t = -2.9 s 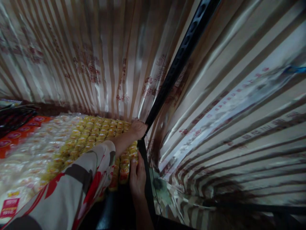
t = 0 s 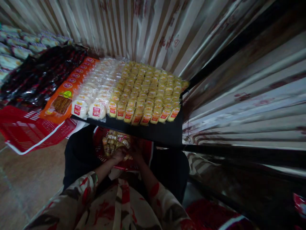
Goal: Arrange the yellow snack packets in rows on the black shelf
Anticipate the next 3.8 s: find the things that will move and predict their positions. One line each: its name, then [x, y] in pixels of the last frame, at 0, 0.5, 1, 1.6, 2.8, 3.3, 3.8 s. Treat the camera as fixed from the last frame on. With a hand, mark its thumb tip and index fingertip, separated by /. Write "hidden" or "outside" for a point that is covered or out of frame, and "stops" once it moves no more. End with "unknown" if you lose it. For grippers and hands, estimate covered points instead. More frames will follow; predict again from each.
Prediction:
yellow snack packet with red label: hidden [131, 150] [142, 141] [197, 91] hidden hidden hidden
left hand: [124, 155]/[127, 155] [128, 151]/[129, 145] [140, 141]/[143, 130] [197, 88]/[207, 78] [192, 89]/[191, 90] [191, 86]/[190, 86] [192, 86]/[190, 86]
right hand: [129, 151]/[129, 150] [138, 152]/[138, 145] [145, 150]/[145, 142] [198, 104]/[205, 92] [188, 97]/[186, 93] unknown

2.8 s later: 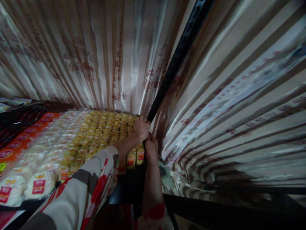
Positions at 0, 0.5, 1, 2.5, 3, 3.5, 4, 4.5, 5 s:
yellow snack packet with red label: hidden hidden hidden hidden hidden hidden [89, 221] [90, 224] [120, 187]
left hand: [148, 127]/[148, 127] [146, 124]/[146, 124] [146, 124]/[146, 124] [90, 220]/[93, 217] unknown

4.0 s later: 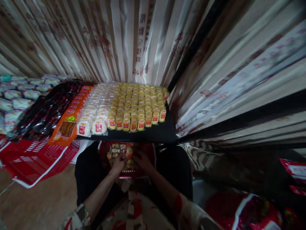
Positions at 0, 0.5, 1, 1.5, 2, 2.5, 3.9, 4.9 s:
yellow snack packet with red label: [129, 153] [135, 148] [154, 129] [177, 96] [173, 97] hidden [167, 99] [167, 99]
left hand: [128, 157]/[128, 155] [137, 154]/[136, 149] [157, 125]/[155, 121] [179, 94]/[180, 91] [173, 97]/[174, 95] [172, 95]/[173, 95] [179, 115]/[182, 114] unknown
right hand: [133, 156]/[132, 152] [139, 155]/[135, 150] [158, 131]/[157, 125] [177, 106]/[181, 99] [174, 103]/[173, 100] [174, 100]/[170, 99] [174, 114]/[173, 111] unknown

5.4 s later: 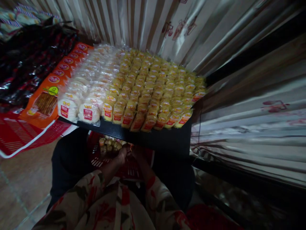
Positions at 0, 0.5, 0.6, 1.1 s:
yellow snack packet with red label: hidden hidden [126, 151] [149, 155]

